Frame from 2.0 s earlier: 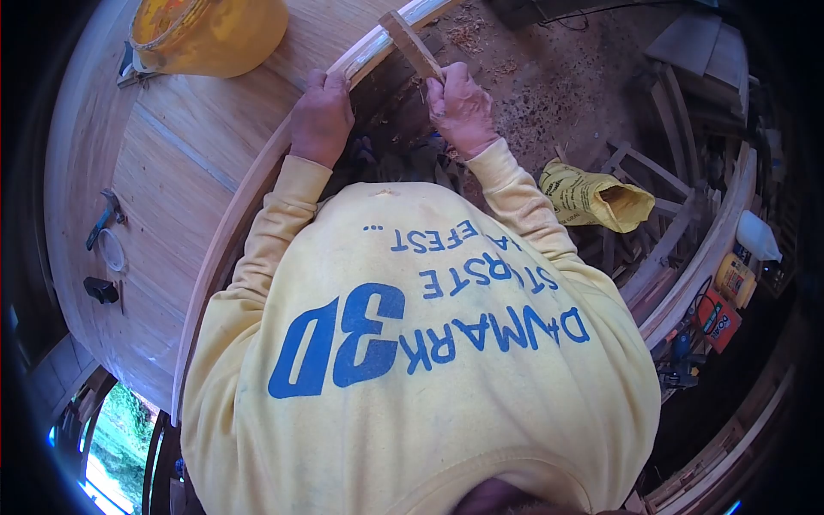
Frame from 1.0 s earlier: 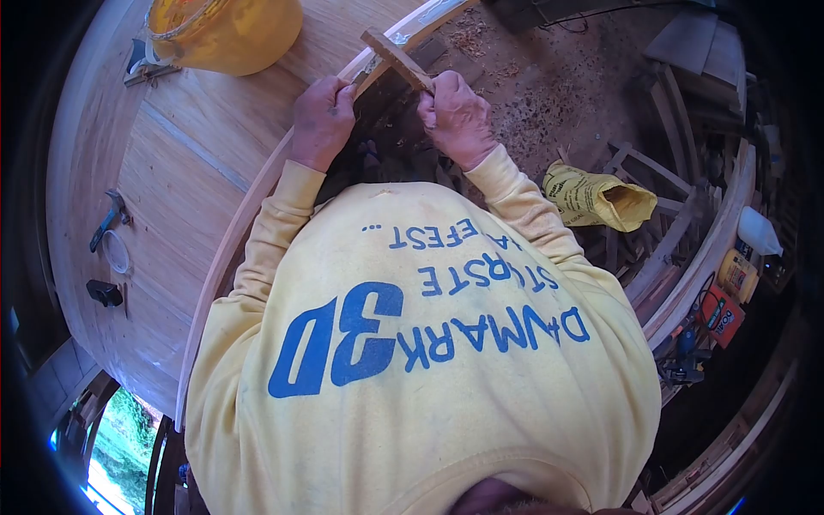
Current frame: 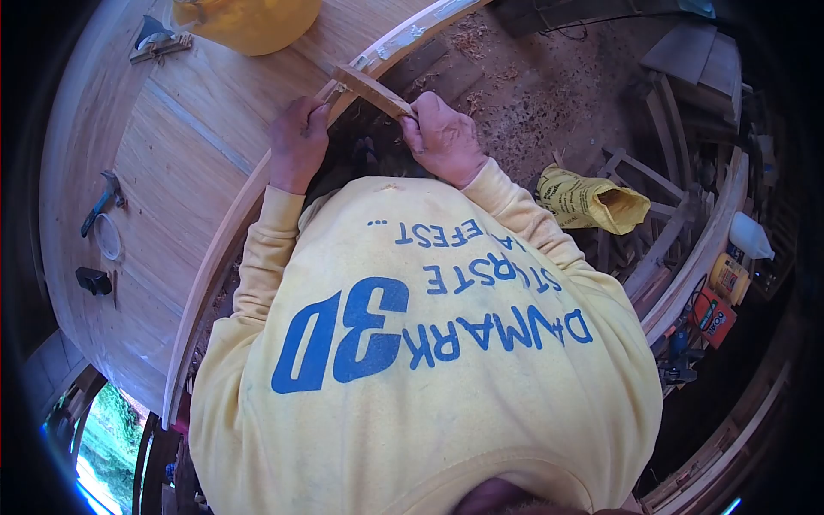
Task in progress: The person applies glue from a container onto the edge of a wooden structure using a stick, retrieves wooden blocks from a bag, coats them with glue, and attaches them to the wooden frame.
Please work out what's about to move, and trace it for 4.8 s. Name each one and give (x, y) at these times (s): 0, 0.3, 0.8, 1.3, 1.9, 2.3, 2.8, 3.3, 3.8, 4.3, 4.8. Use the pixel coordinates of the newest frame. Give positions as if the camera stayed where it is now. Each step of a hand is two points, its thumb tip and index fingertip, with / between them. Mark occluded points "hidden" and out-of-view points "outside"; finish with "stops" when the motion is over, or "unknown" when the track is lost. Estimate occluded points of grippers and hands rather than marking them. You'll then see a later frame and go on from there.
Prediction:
wide flat wooden spreader stick: (376, 94) (373, 94) (408, 75) (395, 82) (356, 119) (384, 95) (336, 147) (355, 114) (369, 104) (381, 106) (366, 108)
small narrow glue-coated stick: (328, 95) (326, 96) (341, 88) (343, 96) (321, 98) (308, 110) (302, 134) (307, 126) (314, 125) (325, 125) (312, 125)
left hand: (323, 107)/(321, 109) (322, 108)/(321, 108) (322, 122)/(322, 110) (324, 117)/(324, 110) (309, 129)/(311, 128) (296, 134)/(297, 135) (299, 149)/(294, 147) stops
right hand: (409, 118)/(425, 110) (400, 118)/(417, 110) (429, 106)/(444, 100) (421, 114)/(433, 105) (391, 143)/(401, 131) (403, 130)/(422, 125) (370, 176)/(381, 167) (381, 157)/(394, 145) (392, 140)/(407, 127) (392, 143)/(412, 137) (390, 147)/(406, 136)

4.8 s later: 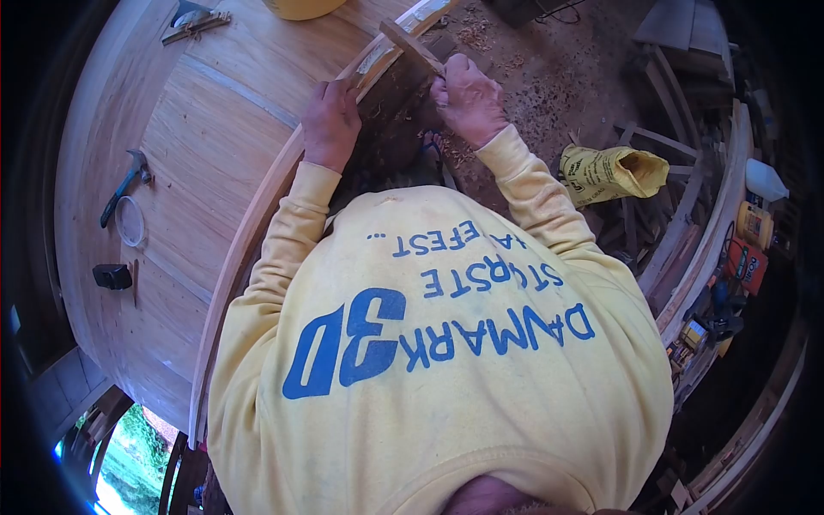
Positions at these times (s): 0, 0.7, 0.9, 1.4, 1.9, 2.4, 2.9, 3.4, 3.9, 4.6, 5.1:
wide flat wooden spreader stick: (415, 50) (405, 54) (417, 62) (399, 104) (466, 84) (565, 99) (559, 202) (568, 205) (568, 206) (625, 153) outside
small narrow glue-coated stick: (366, 66) (355, 66) (345, 56) (341, 79) (388, 84) (541, 55) (567, 107) (621, 138) (660, 166) hidden hidden
left hand: (351, 90)/(350, 83) (342, 82)/(346, 85) (324, 80)/(333, 76) (327, 97)/(341, 87) (348, 94)/(352, 79) (518, 48)/(525, 42) (562, 95)/(561, 94) (665, 162)/(666, 151) (664, 160)/(661, 158) (561, 123)/(555, 123) (375, 52)/(373, 44)
right hand: (440, 84)/(454, 73) (432, 90)/(447, 80) (428, 94)/(442, 93) (409, 119)/(411, 129) (480, 113)/(480, 124) (568, 123)/(575, 128) (555, 212)/(552, 220) (562, 213)/(556, 220) (562, 214)/(557, 223) (620, 169)/(617, 169) (557, 0)/(563, 3)

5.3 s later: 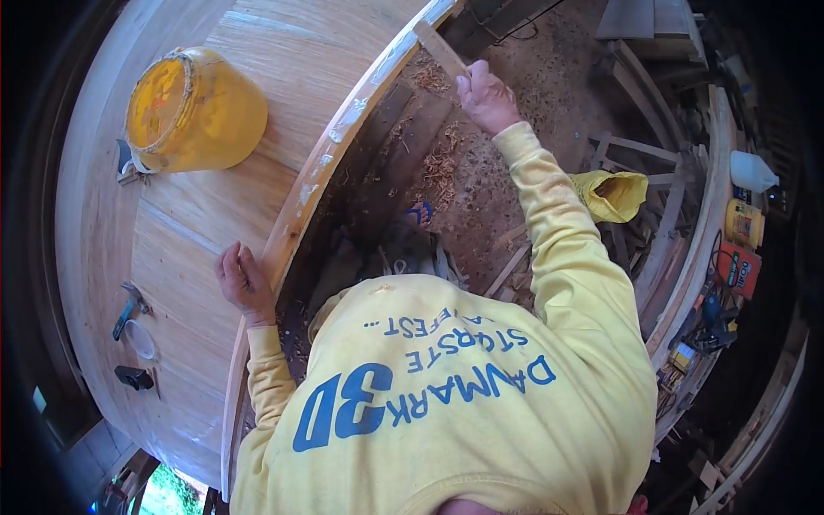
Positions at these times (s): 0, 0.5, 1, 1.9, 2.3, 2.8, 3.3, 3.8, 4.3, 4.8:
wide flat wooden spreader stick: (443, 53) (419, 80) (494, 5) outside outside outside (465, 20) (477, 18) (469, 20) (442, 48)
left hand: (244, 251)/(238, 243) (250, 265)/(242, 257) (246, 258)/(241, 252) (246, 257)/(242, 252) (245, 256)/(240, 251) (246, 255)/(239, 250) (247, 255)/(239, 250) (246, 254)/(239, 251) (245, 260)/(236, 256) (273, 288)/(249, 275)
right hand: (458, 78)/(470, 74) (440, 105)/(453, 100) (507, 25)/(515, 26) (516, 6)/(526, 5) outside outside (488, 40)/(497, 35) (492, 38)/(503, 36) (490, 33)/(502, 33) (472, 60)/(484, 54)

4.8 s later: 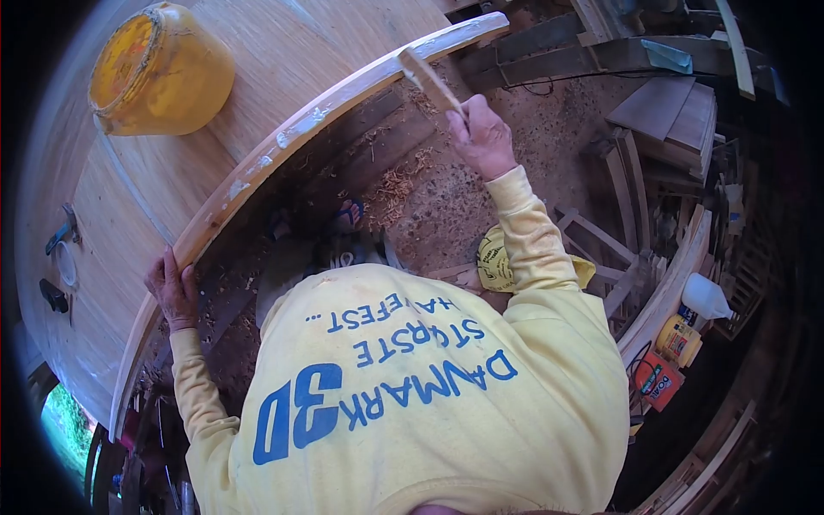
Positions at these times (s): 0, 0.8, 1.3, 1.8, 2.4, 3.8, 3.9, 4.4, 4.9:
wide flat wooden spreader stick: (431, 84) (447, 77) (359, 129) (339, 143) (396, 99) (399, 103) (408, 93) (346, 143) (286, 187)
left hand: (186, 266)/(168, 247) (187, 266)/(168, 248) (179, 273)/(165, 257) (176, 274)/(164, 261) (178, 269)/(168, 256) (176, 272)/(166, 259) (177, 272)/(166, 259) stops
right hand: (455, 107)/(471, 105) (460, 104)/(477, 103) (375, 165)/(395, 159) (353, 174)/(371, 175) (396, 148)/(413, 138) (407, 139)/(423, 133) (415, 129)/(431, 123) (356, 183)/(372, 176) (308, 228)/(319, 218)

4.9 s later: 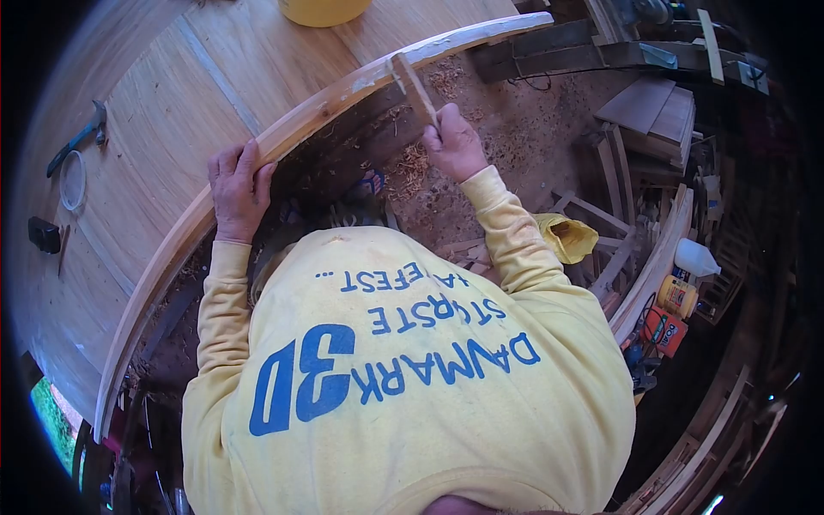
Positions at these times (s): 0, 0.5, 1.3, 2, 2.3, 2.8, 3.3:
wide flat wooden spreader stick: (415, 90) (375, 119) outside (420, 31) (366, 131) (401, 106) (446, 82)
left hand: (267, 162)/(256, 141) (241, 184)/(226, 165) (206, 209)/(183, 200) (206, 217)/(185, 205) (209, 212)/(188, 203) (201, 209)/(185, 203) (191, 204)/(184, 203)
right hand: (429, 129)/(441, 121) (401, 154)/(410, 147) outside (461, 63)/(465, 68) (396, 150)/(400, 151) (426, 136)/(438, 131) (453, 117)/(466, 115)

